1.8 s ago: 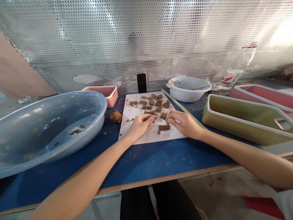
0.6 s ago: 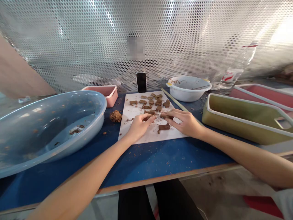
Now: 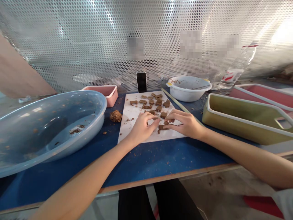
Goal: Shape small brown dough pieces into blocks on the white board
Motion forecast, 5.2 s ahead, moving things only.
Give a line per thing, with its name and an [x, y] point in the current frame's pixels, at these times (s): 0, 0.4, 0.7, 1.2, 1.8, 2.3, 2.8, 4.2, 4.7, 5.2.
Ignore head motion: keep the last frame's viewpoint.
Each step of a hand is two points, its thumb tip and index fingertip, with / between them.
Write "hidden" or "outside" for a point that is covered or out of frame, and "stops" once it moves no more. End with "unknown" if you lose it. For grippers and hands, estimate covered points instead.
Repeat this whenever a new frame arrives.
left hand: [160, 120]/[160, 120] [166, 123]/[164, 129] [165, 121]/[163, 128] [154, 112]/[150, 120] [153, 112]/[148, 123] [158, 115]/[155, 117] [157, 115]/[155, 118] [162, 118]/[164, 123] [151, 116]/[156, 116] [150, 116]/[155, 116]
right hand: [165, 126]/[165, 122] [164, 127]/[163, 123] [166, 126]/[160, 124] [171, 116]/[172, 123] [168, 121]/[166, 121] [167, 119]/[167, 116] [167, 119]/[166, 120] [166, 125]/[162, 123] [164, 121]/[163, 120] [165, 119]/[164, 120]

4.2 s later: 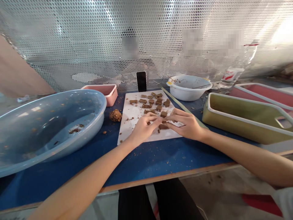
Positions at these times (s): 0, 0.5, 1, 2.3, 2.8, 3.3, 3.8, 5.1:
left hand: [162, 117]/[164, 123] [151, 115]/[156, 115] [150, 116]/[155, 115] [150, 120]/[156, 121] [150, 120]/[157, 122] [153, 125]/[159, 127] [153, 125]/[160, 129] [150, 122]/[156, 125]
right hand: [166, 124]/[162, 122] [165, 121]/[163, 120] [165, 118]/[164, 119] [160, 122]/[161, 125] [160, 125]/[160, 126] [170, 121]/[167, 126] [169, 123]/[166, 128] [159, 121]/[164, 125]

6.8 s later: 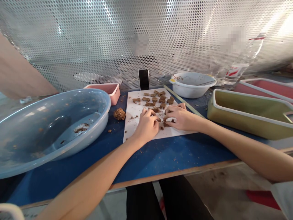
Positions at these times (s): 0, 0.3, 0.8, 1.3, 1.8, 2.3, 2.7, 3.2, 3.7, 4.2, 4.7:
left hand: [155, 120]/[161, 122] [155, 120]/[161, 122] [155, 119]/[161, 122] [155, 120]/[161, 123] [155, 120]/[161, 124] [159, 124]/[164, 129] [160, 124]/[165, 128] [158, 121]/[161, 126] [157, 121]/[161, 125] [164, 128]/[163, 129] [149, 112]/[152, 111]
right hand: [165, 122]/[165, 122] [164, 121]/[166, 123] [166, 121]/[165, 123] [166, 121]/[166, 122] [167, 121]/[165, 121] [168, 119]/[169, 121] [168, 120]/[167, 121] [168, 121]/[166, 120] [166, 121]/[167, 123] [167, 115]/[165, 114] [163, 119]/[162, 119]

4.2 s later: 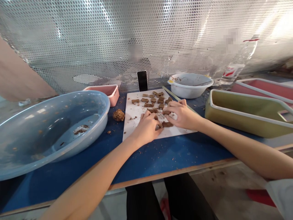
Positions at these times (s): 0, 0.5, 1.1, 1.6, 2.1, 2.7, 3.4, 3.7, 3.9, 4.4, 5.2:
left hand: [163, 129]/[161, 129] [148, 113]/[151, 111] [149, 116]/[152, 114] [150, 114]/[150, 111] [161, 113]/[161, 114] [164, 117]/[160, 119] [163, 112]/[162, 117] [162, 111]/[161, 114] [157, 108]/[159, 108] [150, 109]/[153, 107] [150, 111]/[153, 109]
right hand: [166, 115]/[163, 115] [162, 120]/[160, 120] [157, 122]/[157, 120] [158, 119]/[158, 121] [160, 113]/[159, 115] [160, 116]/[158, 116] [159, 116]/[157, 112] [164, 114]/[155, 112] [165, 113]/[157, 111] [163, 115]/[161, 117] [163, 118]/[161, 121]

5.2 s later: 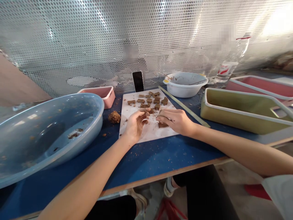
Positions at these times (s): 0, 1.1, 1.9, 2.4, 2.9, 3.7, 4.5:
small brown dough lump: [146, 122] [146, 122] [146, 122] [146, 122] [146, 122] [146, 122] [151, 125]
left hand: [145, 112]/[148, 110] [158, 116]/[158, 116] [158, 117]/[158, 118] [161, 120]/[158, 124] [143, 108]/[150, 112] [144, 109]/[149, 111] [158, 114]/[158, 123]
right hand: [158, 119]/[156, 122] [158, 118]/[151, 114] [157, 119]/[154, 116] [158, 123]/[152, 117] [161, 115]/[165, 122] [158, 120]/[158, 122] [157, 122]/[155, 122]

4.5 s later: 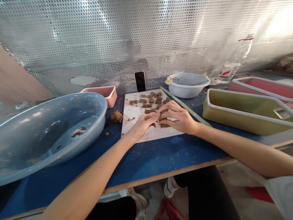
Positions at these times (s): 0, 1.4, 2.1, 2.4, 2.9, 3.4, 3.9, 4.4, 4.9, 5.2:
left hand: [161, 114]/[161, 122] [161, 117]/[160, 118] [163, 118]/[159, 124] [162, 117]/[161, 120] [162, 116]/[162, 120] [163, 117]/[163, 121] [153, 111]/[156, 112] [151, 113]/[154, 114] [156, 122]/[161, 120] [156, 123]/[161, 121]
right hand: [160, 121]/[158, 121] [159, 121]/[154, 114] [159, 123]/[155, 117] [159, 122]/[155, 114] [160, 120]/[157, 117] [162, 121]/[157, 114] [164, 117]/[167, 120] [164, 120]/[159, 119] [167, 121]/[162, 120] [166, 124]/[162, 125]

